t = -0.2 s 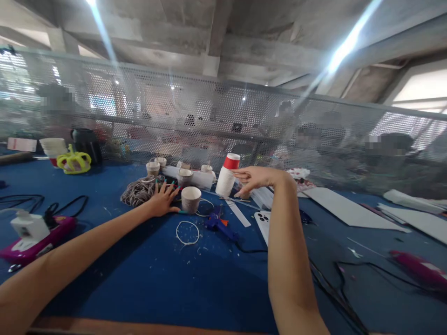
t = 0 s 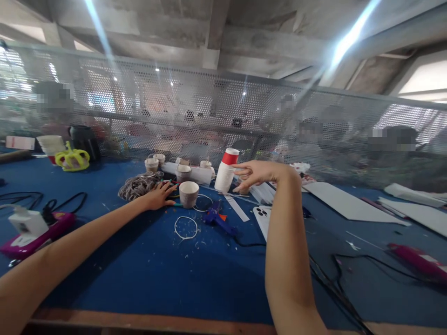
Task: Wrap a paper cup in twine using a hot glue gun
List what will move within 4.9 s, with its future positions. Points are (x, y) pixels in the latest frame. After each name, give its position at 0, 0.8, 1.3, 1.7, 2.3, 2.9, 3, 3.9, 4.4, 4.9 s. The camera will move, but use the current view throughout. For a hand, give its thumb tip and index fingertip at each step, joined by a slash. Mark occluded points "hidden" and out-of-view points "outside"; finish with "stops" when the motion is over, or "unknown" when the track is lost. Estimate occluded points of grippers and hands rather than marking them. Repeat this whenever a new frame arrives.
twine-wrapped paper cup: (189, 194) (189, 194) (189, 194) (189, 194) (189, 194) (181, 187) (178, 186) (184, 185) stops
left hand: (174, 201)/(176, 187) (174, 197)/(175, 190) (173, 192)/(171, 189) (171, 193)/(170, 188) (171, 194)/(168, 192) (166, 188)/(163, 180) (166, 190)/(166, 181) (164, 188)/(164, 181) stops
right hand: (237, 189)/(227, 165) (229, 189)/(221, 166) (221, 185)/(221, 163) (220, 186)/(221, 168) (223, 182)/(223, 173) (219, 183)/(219, 182) (218, 184)/(218, 179) (233, 195)/(231, 189) (218, 194)/(220, 193) (221, 187)/(221, 182)

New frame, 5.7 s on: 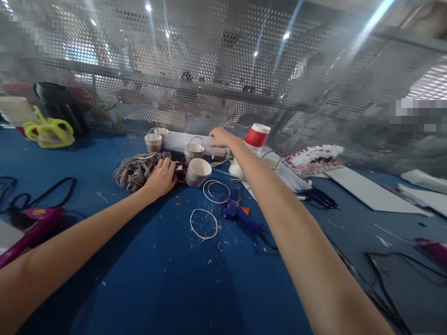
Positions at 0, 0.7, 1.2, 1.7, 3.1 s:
white pleated mesh sheet: (191, 142) hidden hidden (177, 132) (177, 138)

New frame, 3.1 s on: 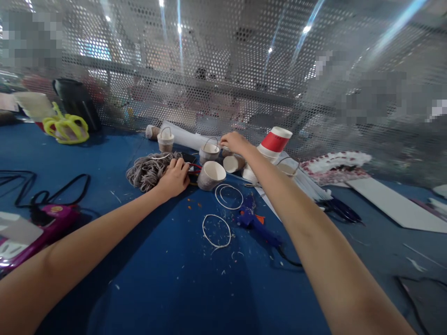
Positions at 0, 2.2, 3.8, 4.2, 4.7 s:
white pleated mesh sheet: (190, 139) (302, 166) (296, 192) (302, 195) (299, 196)
white cord ring: (217, 231) (214, 227) (194, 131) (207, 180) (195, 180)
double-loop white cord ring: (229, 196) (229, 196) (196, 136) (200, 148) (200, 148)
left hand: (186, 175)/(188, 169) (219, 237)/(211, 212) (206, 119)/(208, 108) (198, 175)/(198, 165) (181, 169)/(192, 154)
right hand: (221, 145)/(218, 146) (298, 147)/(292, 139) (283, 158)/(276, 154) (289, 159)/(284, 155) (283, 160)/(280, 157)

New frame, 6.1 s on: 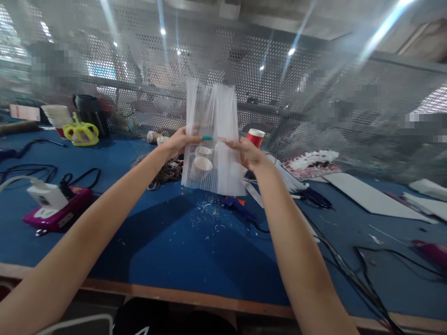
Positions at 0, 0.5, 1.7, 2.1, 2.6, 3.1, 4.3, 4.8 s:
white pleated mesh sheet: (212, 138) (217, 126) (209, 133) (213, 137) (218, 129) (217, 137) (215, 136) (212, 139)
left hand: (203, 139)/(205, 127) (195, 124)/(201, 123) (175, 121)/(177, 120) (193, 127)/(194, 128) (200, 121)/(198, 124) (202, 131)/(199, 131) (193, 117)/(189, 128) (206, 133)/(206, 128)
right hand: (224, 139)/(222, 138) (224, 140)/(223, 137) (228, 139)/(228, 137) (222, 139)/(223, 138) (213, 138)/(217, 130) (212, 143)/(216, 137) (212, 139)/(214, 136) (205, 145)/(209, 138)

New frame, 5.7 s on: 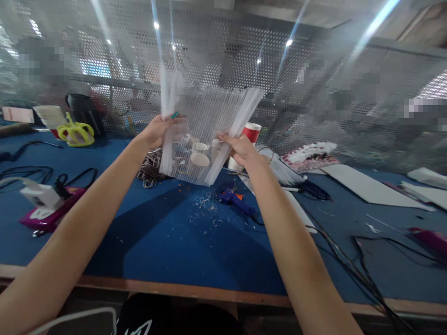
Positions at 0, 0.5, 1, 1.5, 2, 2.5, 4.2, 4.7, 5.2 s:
white pleated mesh sheet: (203, 133) (207, 129) (202, 126) (197, 119) (196, 117) (196, 118) (227, 134) (215, 136) (213, 135)
left hand: (179, 117)/(181, 117) (191, 130)/(194, 125) (185, 115)/(177, 118) (169, 110)/(165, 113) (164, 110)/(163, 112) (170, 110)/(169, 114) (198, 120)/(196, 125) (198, 126)/(193, 132) (196, 129)/(192, 136)
right hand: (214, 131)/(218, 132) (208, 131)/(214, 132) (220, 126)/(225, 131) (221, 129)/(227, 130) (226, 128)/(222, 130) (224, 127)/(220, 132) (224, 116)/(218, 130) (202, 128)/(205, 130) (209, 125)/(213, 128)

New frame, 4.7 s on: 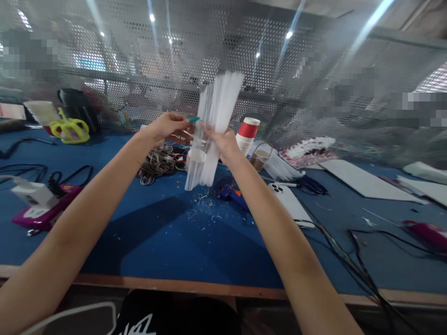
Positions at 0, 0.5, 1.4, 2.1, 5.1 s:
twine-wrapped paper cup: (196, 161) (196, 161) (196, 161) hidden (222, 164)
white pleated mesh sheet: (212, 131) (211, 130) (216, 125) (203, 131) (172, 163)
left hand: (195, 121)/(191, 127) (193, 124)/(189, 131) (183, 106)/(187, 118) (203, 126)/(201, 126) (182, 163)/(182, 155)
right hand: (200, 123)/(203, 126) (207, 120)/(210, 123) (216, 115)/(221, 125) (193, 123)/(193, 129) (211, 158)/(226, 142)

